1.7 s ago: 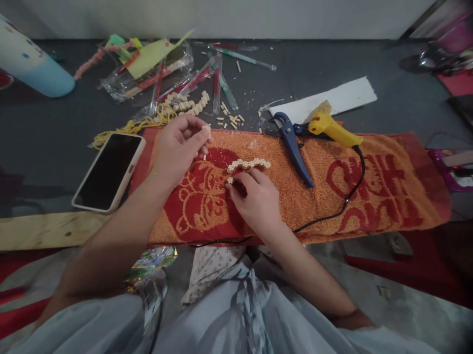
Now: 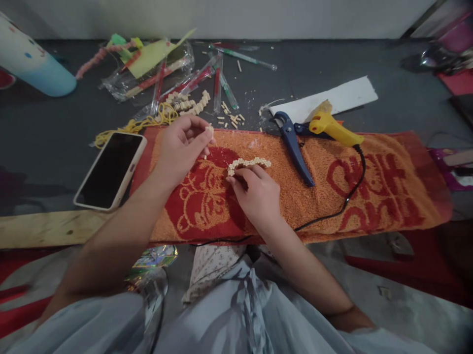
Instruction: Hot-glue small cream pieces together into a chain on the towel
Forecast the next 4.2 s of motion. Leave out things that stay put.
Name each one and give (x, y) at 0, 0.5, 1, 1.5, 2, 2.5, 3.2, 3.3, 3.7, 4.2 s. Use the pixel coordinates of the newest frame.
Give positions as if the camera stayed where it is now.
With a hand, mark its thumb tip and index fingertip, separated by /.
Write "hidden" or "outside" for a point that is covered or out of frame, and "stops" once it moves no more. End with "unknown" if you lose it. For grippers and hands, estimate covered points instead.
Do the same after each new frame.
small cream stick cluster: (231, 173) (234, 172) (256, 174) (270, 170) stops
small cream stick cluster: (210, 130) (211, 131) (228, 171) (228, 178) (226, 179) (227, 176) (229, 172) stops
left hand: (219, 130)/(207, 132) (222, 133)/(210, 132) (228, 175)/(224, 172) (226, 184)/(224, 181) (223, 183)/(219, 181) (224, 180)/(220, 179) (227, 176)/(221, 175) stops
right hand: (229, 176)/(231, 175) (234, 176)/(232, 175) (255, 177)/(254, 177) (271, 173)/(270, 174) stops

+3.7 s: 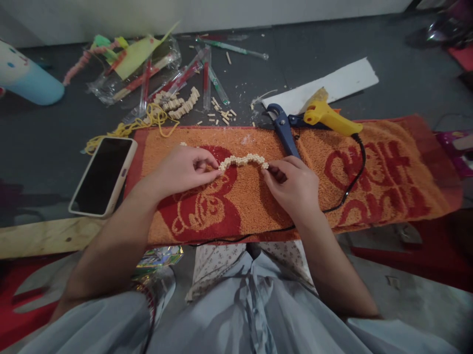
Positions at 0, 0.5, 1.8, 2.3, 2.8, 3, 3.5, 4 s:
small cream stick cluster: (265, 166) (265, 166) (265, 166) (264, 165) (258, 173) (238, 182) (241, 189) (264, 164)
small cream stick cluster: (222, 169) (222, 169) (222, 169) (222, 169) (224, 175) (230, 183) (234, 186) (237, 190)
left hand: (219, 173)/(213, 173) (220, 173)/(213, 174) (219, 173)/(214, 173) (220, 173)/(215, 174) (223, 179)/(217, 179) (226, 187)/(223, 185) (237, 192)/(235, 190) (235, 196)/(232, 182)
right hand: (266, 169)/(264, 170) (266, 169)/(264, 170) (266, 169)/(265, 170) (264, 168)/(266, 170) (256, 177)/(260, 181) (240, 185)/(242, 189) (239, 194)/(237, 191) (265, 169)/(265, 173)

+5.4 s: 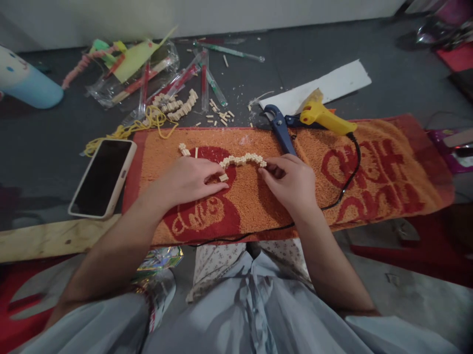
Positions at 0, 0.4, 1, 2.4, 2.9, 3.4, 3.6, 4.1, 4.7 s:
small cream stick cluster: (223, 177) (223, 181) (222, 176) (217, 168) (216, 171) (217, 169) stops
left hand: (224, 184)/(220, 179) (224, 184)/(222, 185) (219, 182)/(218, 178) (218, 172)/(212, 173) (213, 176)/(212, 175) (215, 175)/(212, 174) stops

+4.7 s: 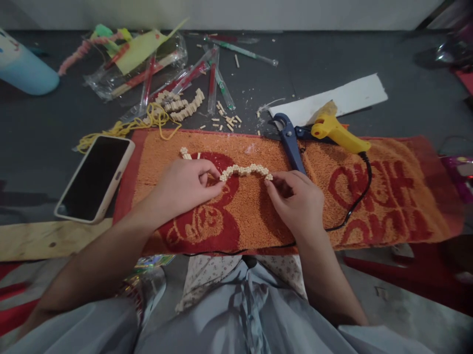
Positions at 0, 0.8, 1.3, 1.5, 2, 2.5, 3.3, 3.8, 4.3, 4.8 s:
chain of glued cream pieces: (245, 170) (245, 170) (245, 170) (245, 170) (245, 170) (244, 171) (245, 173) (244, 166) (245, 159) (245, 158)
small cream stick cluster: (269, 177) (269, 177) (268, 176) (268, 177) (266, 182) (253, 194) stops
small cream stick cluster: (223, 178) (223, 178) (223, 179) (224, 179) (218, 176) (208, 164) hidden hidden hidden hidden
left hand: (219, 183)/(215, 185) (219, 184)/(215, 185) (220, 185)/(216, 185) (220, 185)/(216, 185) (214, 183)/(210, 182) (214, 167)/(213, 164) (227, 177)/(223, 177) (224, 172)/(221, 174) (221, 160)/(218, 169) (220, 160)/(219, 169)
right hand: (269, 181)/(268, 181) (270, 181)/(267, 180) (270, 181)/(267, 180) (270, 181)/(267, 180) (266, 186)/(266, 185) (252, 176)/(253, 178) (264, 179)/(257, 171) (265, 166)/(261, 171) (263, 164)/(256, 154) (261, 163)/(259, 156)

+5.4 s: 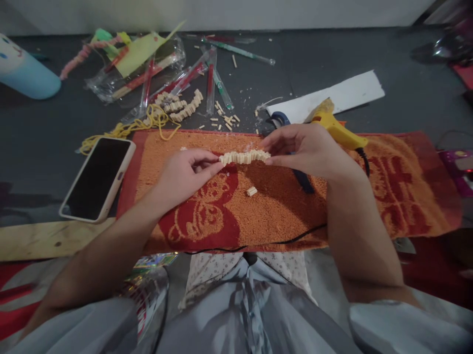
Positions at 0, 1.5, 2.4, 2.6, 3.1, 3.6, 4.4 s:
chain of glued cream pieces: (245, 157) (246, 164) (242, 163) (242, 165) (242, 165) (244, 164) (239, 167)
left hand: (224, 164)/(220, 165) (227, 166)/(230, 166) (221, 171)/(220, 167) (220, 173)/(219, 171) (220, 174)/(218, 172) (227, 162)/(222, 166) (206, 148)/(204, 153)
right hand: (262, 162)/(262, 152) (256, 164)/(247, 160) (260, 166)/(254, 157) (259, 172)/(251, 161) (267, 169)/(258, 168) (261, 168)/(252, 168) (259, 169)/(252, 170)

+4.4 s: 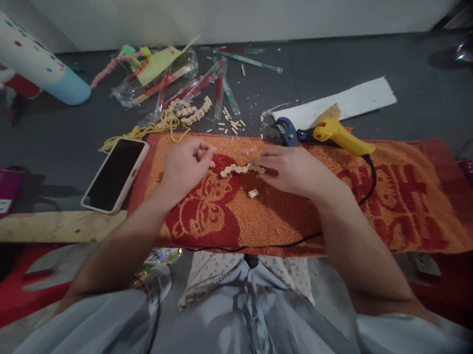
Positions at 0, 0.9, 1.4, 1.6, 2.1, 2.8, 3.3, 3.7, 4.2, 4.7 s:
left hand: (211, 150)/(210, 154) (227, 173)/(231, 160) (236, 173)/(235, 172) (232, 162)/(228, 168) (173, 118)/(171, 125) (178, 123)/(187, 120) (183, 128)/(180, 120) (207, 150)/(206, 144) (225, 177)/(220, 174) (226, 177)/(221, 175)
right hand: (262, 172)/(256, 173) (262, 171)/(259, 175) (261, 172)/(258, 174) (262, 172)/(257, 173) (261, 172)/(255, 172) (260, 173)/(256, 172) (261, 174)/(257, 172) (261, 174)/(257, 172) (267, 171)/(260, 172) (267, 169)/(266, 171)

